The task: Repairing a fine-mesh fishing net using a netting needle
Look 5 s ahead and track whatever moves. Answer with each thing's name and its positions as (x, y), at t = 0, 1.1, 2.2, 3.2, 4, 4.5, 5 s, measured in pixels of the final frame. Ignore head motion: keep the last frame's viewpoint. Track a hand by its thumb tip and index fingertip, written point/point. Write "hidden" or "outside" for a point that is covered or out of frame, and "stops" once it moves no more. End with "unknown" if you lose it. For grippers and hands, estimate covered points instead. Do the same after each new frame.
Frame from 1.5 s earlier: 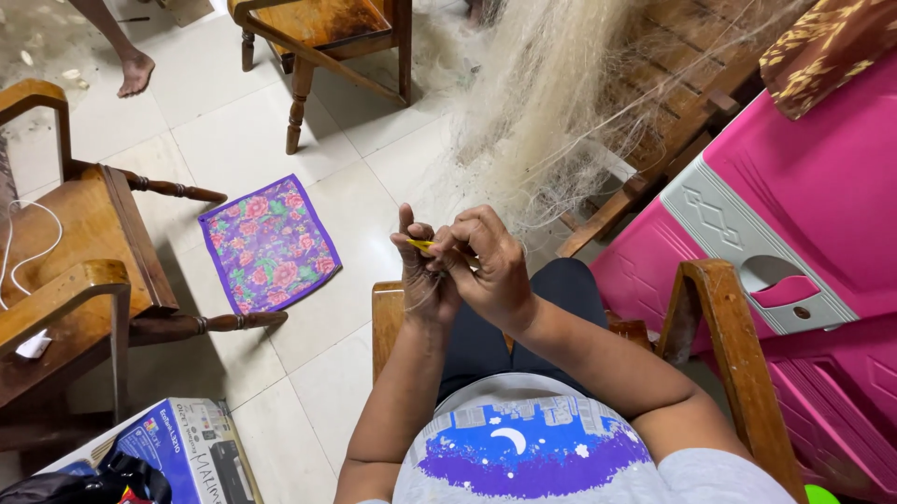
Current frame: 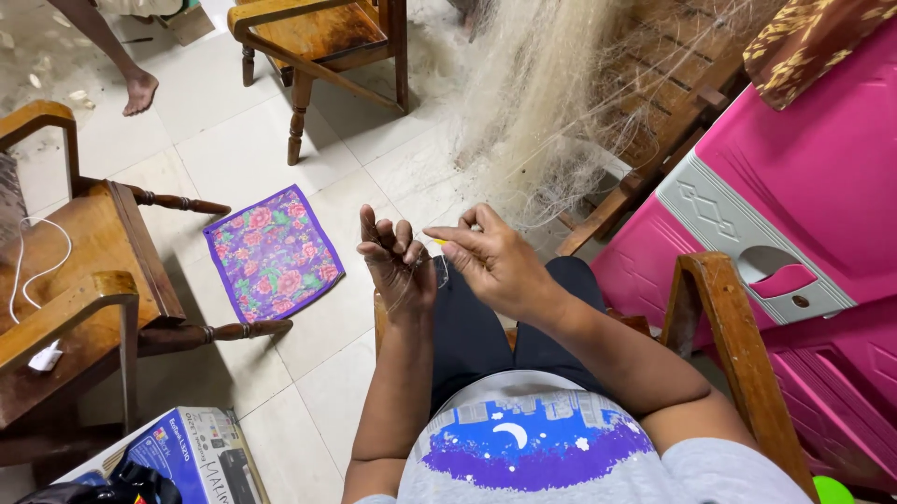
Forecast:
yellow netting needle: (442, 242) (444, 250) (419, 240) (552, 229) (469, 231) (436, 228) (457, 212)
left hand: (359, 245)/(365, 206) (376, 243)/(382, 208) (432, 245)/(426, 215) (395, 244)/(385, 203) (406, 244)/(396, 204) (380, 237)/(383, 230) (380, 245)/(383, 236)
right hand: (447, 245)/(427, 230) (432, 242)/(451, 246) (419, 243)/(416, 235) (532, 245)/(525, 251) (426, 259)/(409, 259) (443, 208)/(404, 198) (413, 234)/(412, 217)

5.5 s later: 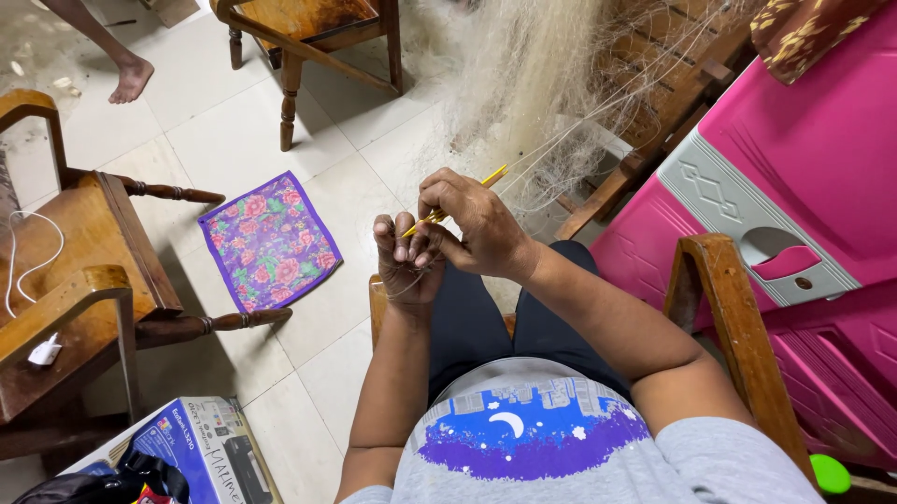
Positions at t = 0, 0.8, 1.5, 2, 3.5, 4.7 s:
yellow netting needle: (454, 202) (456, 204) (451, 208) (454, 205) (448, 214) (473, 315)
right hand: (414, 227)/(419, 216) (415, 227)/(424, 222) (414, 235)/(423, 229) (420, 231)/(428, 229) (413, 239)/(410, 222) (475, 318)/(468, 311)

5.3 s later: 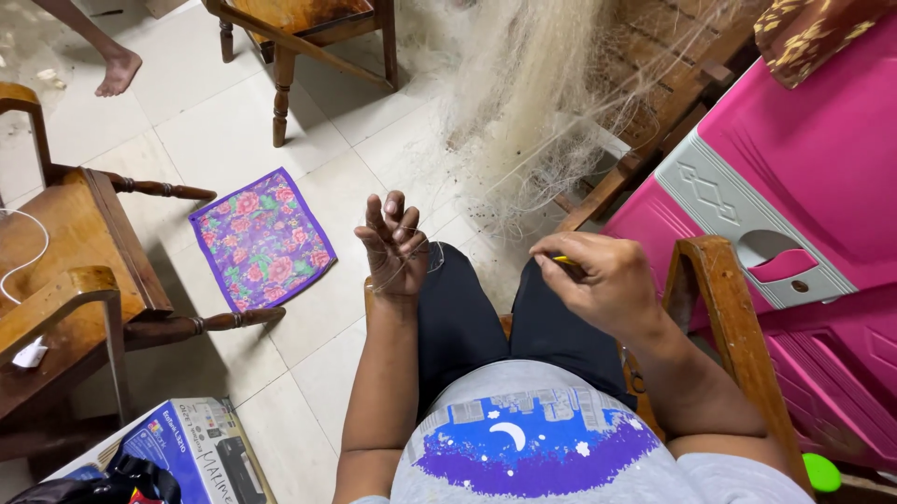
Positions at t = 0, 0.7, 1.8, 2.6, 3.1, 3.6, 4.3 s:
yellow netting needle: (563, 260) (686, 93) outside (668, 107) outside (596, 244) (491, 344)
white fine-mesh fishing net: (521, 101) (597, 5) outside (584, 12) outside (560, 90) (528, 143)
left hand: (356, 231)/(369, 196) (557, 203)/(571, 174) (594, 106)/(612, 86) (465, 186)/(469, 166) (558, 62)/(570, 50) (416, 214)/(422, 196) (324, 323)/(347, 302)
right hand: (540, 260)/(536, 254) (803, 18)/outside outside (744, 6)/(761, 3) outside (648, 177)/(661, 161) (470, 366)/(456, 344)

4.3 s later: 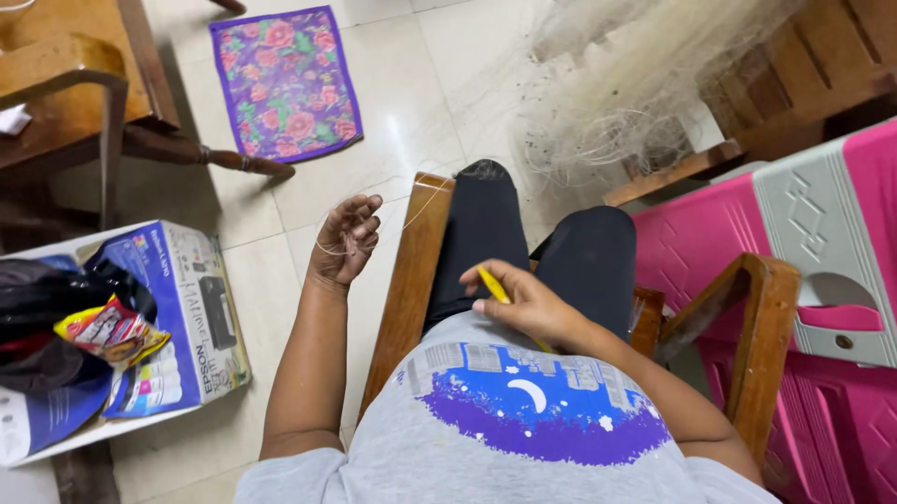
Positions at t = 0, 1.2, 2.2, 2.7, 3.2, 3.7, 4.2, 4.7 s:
yellow netting needle: (499, 291) (506, 245) (525, 236) (514, 261) (537, 262) (540, 262) (536, 277) (538, 262)
white fine-mesh fishing net: (624, 91) (591, 93) (603, 96) (609, 111) (609, 131) stops
left hand: (333, 207)/(362, 194) (305, 206)/(334, 197) (329, 215)/(333, 182) (440, 214)/(458, 190) (455, 218)/(473, 193) (464, 228)/(475, 196) (461, 251)/(461, 228) (459, 251)/(464, 251)
right hand: (472, 305)/(463, 277) (479, 243)/(471, 243) (500, 230)/(493, 228) (485, 222)/(483, 211) (515, 218)/(517, 220) (519, 218)/(521, 217) (502, 252)/(497, 234) (509, 262)/(507, 234)

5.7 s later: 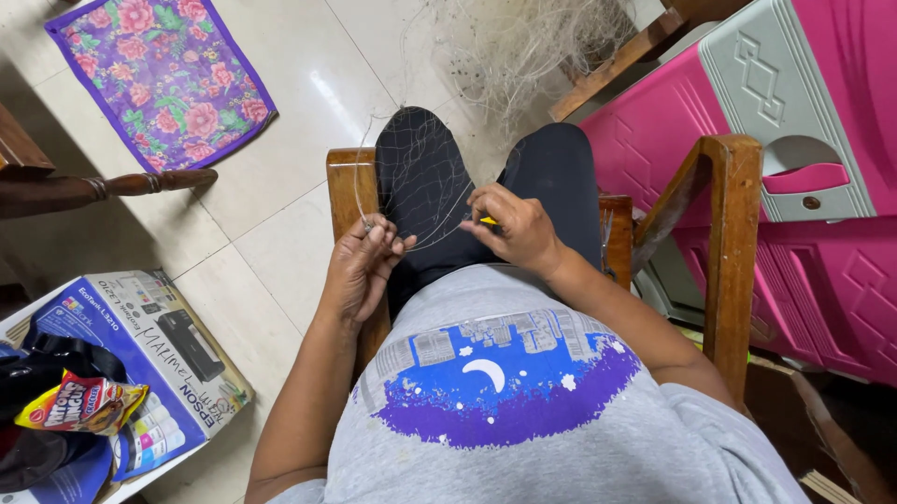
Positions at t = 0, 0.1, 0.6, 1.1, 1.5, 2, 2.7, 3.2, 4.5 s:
yellow netting needle: (488, 220) (490, 218) (504, 216) (502, 225) (517, 223) (520, 215) (515, 219) (514, 220) (472, 231)
left hand: (382, 228)/(386, 224) (391, 234)/(390, 222) (428, 253)/(428, 246) (397, 237)/(393, 246) (425, 244)/(386, 248) (431, 249)/(394, 246) (421, 244)/(389, 233) (437, 255)/(395, 234) (414, 245)/(394, 203)
right hand: (461, 221)/(475, 219) (467, 213)/(477, 218) (479, 204)/(487, 212) (484, 204)/(483, 214) (478, 216)/(458, 207) (475, 207)/(460, 175) (472, 217)/(455, 201) (472, 218)/(455, 206) (465, 236)/(437, 180)

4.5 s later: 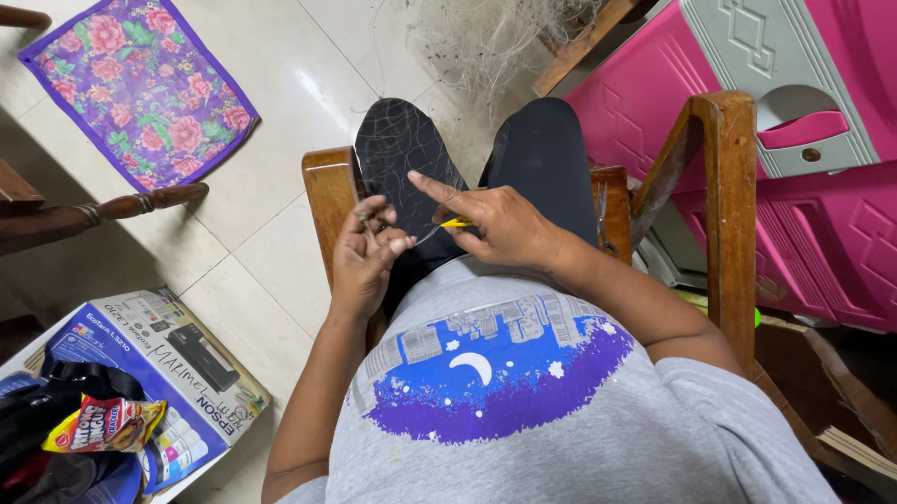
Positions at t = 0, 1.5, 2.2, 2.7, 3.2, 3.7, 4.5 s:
yellow netting needle: (457, 223) (482, 205) (464, 207) (473, 232) (433, 301) (397, 313) (469, 161)
white fine-mesh fishing net: (491, 49) (497, 48) (495, 25) (508, 14) (491, 26) (463, 31) outside
left hand: (402, 242)/(378, 201) (408, 237)/(393, 221) (389, 224)/(396, 227) (369, 207)/(378, 209) (307, 230)/(332, 254) (317, 254)/(324, 257) (457, 180)/(416, 187)
right hand: (451, 228)/(414, 175) (449, 211)/(403, 181) (435, 215)/(414, 220) (440, 223)/(417, 205) (410, 315)/(373, 318) (379, 332)/(340, 316) (471, 113)/(431, 116)

